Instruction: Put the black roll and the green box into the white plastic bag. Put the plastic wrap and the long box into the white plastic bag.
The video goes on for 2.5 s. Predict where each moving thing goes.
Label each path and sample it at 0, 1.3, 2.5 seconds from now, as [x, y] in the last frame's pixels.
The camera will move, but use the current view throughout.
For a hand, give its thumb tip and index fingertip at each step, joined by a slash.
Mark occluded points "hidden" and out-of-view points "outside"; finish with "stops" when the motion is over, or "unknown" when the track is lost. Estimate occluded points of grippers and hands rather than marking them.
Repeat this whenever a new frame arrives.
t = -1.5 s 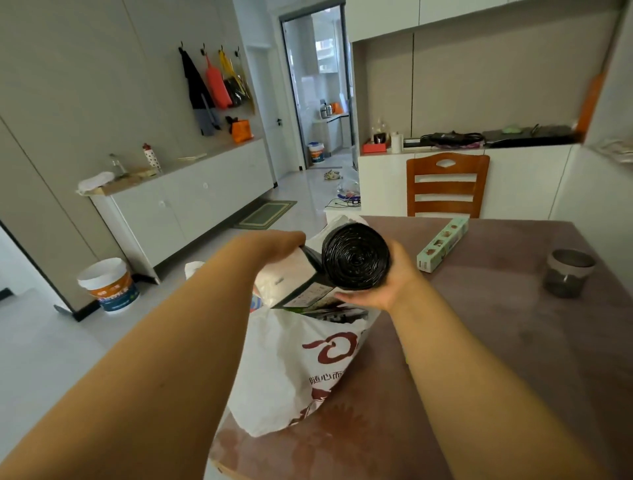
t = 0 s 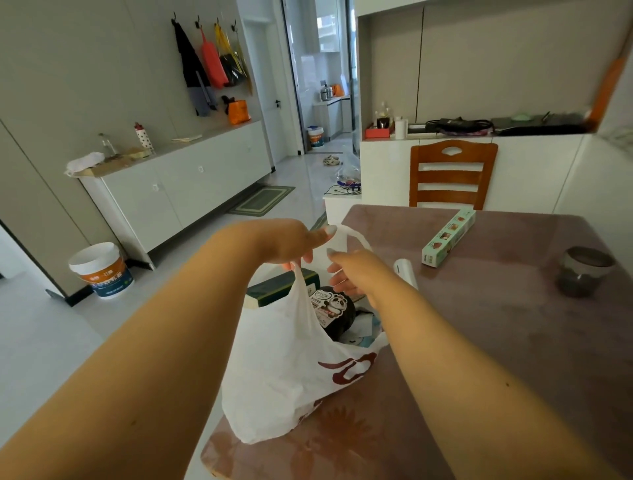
white plastic bag: [292, 361] [251, 338] [251, 338]
white plastic wrap roll: [407, 277] [407, 308] [499, 275]
long light green box: [449, 236] [449, 236] [467, 241]
left hand: [334, 226]/[313, 264] [429, 322]/[403, 322] [466, 265]/[454, 268]
right hand: [327, 248]/[331, 263] [492, 280]/[497, 286] [502, 252]/[492, 262]

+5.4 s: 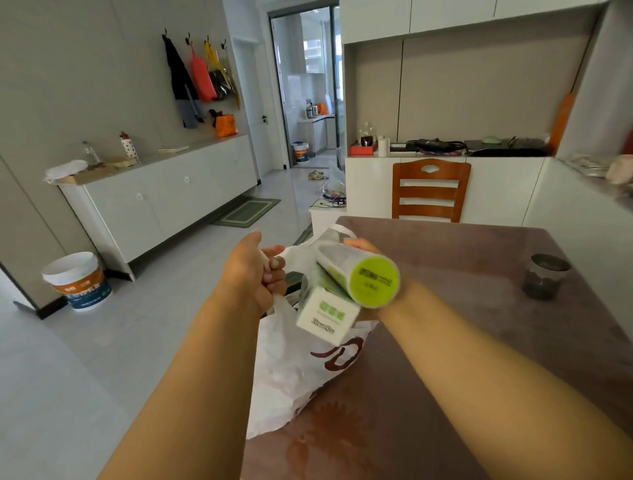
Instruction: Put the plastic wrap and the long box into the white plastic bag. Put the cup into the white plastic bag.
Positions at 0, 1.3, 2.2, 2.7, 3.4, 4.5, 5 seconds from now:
white plastic bag: [302, 356] [290, 358] [349, 271] [417, 280] stops
white plastic wrap roll: [354, 270] [449, 223] stops
long light green box: [328, 302] [438, 245] stops
gray and beige cup: [545, 276] [545, 276] [545, 276] [544, 271] [542, 265] [432, 180] [430, 211]
left hand: [260, 236]/[286, 251] [245, 213]/[276, 236] [312, 99]/[331, 139] [401, 168]/[401, 180] [416, 163]/[419, 173] [388, 145]/[391, 164] [387, 148]/[396, 168]
right hand: [337, 247]/[326, 253] [312, 237]/[327, 234] [425, 141]/[441, 122] [499, 179]/[500, 170] [549, 252]/[543, 262] [435, 190]/[435, 195] [444, 214]/[451, 228]

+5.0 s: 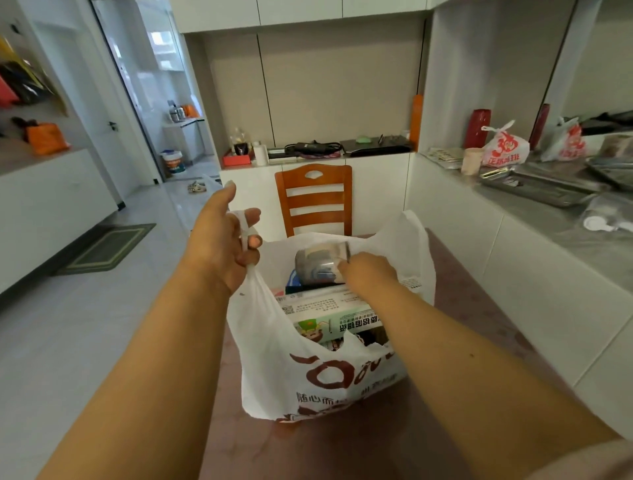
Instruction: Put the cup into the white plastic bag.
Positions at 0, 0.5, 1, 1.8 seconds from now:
white plastic bag: [326, 346] [330, 348] [341, 301] [343, 319]
gray and beige cup: [321, 264] [356, 244] stops
left hand: [235, 188]/[262, 212] [257, 222]/[267, 221] [277, 179]/[285, 175] [296, 206]/[288, 212]
right hand: [340, 259]/[351, 272] [397, 217]/[431, 188] [422, 181]/[419, 158] [390, 205]/[398, 190]

